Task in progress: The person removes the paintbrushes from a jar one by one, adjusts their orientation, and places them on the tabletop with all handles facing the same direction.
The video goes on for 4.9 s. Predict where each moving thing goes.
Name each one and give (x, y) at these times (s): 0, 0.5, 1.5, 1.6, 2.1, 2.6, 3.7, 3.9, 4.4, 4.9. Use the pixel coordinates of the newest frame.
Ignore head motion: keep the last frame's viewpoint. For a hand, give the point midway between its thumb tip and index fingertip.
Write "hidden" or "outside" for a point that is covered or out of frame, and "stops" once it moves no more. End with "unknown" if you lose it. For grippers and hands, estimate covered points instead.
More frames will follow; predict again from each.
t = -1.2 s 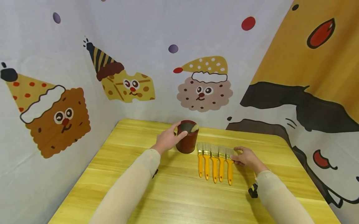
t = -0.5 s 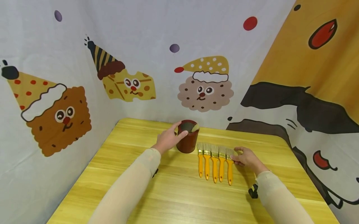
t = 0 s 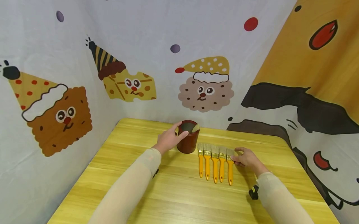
small paintbrush with orange-yellow handle: (195, 129) (195, 129) (195, 129) (195, 129) (194, 127) (186, 122) (194, 120) (207, 115) (249, 127) (245, 162)
right hand: (235, 154) (239, 149) (200, 126) (198, 125) (193, 123) (185, 119) (200, 109) (215, 103) (259, 111) (248, 144)

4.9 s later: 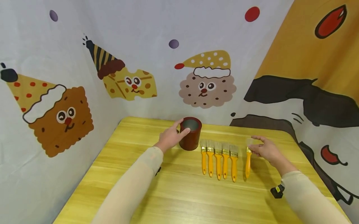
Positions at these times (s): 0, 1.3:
small paintbrush with orange-yellow handle: (248, 159) (243, 166)
right hand: (252, 141) (245, 151)

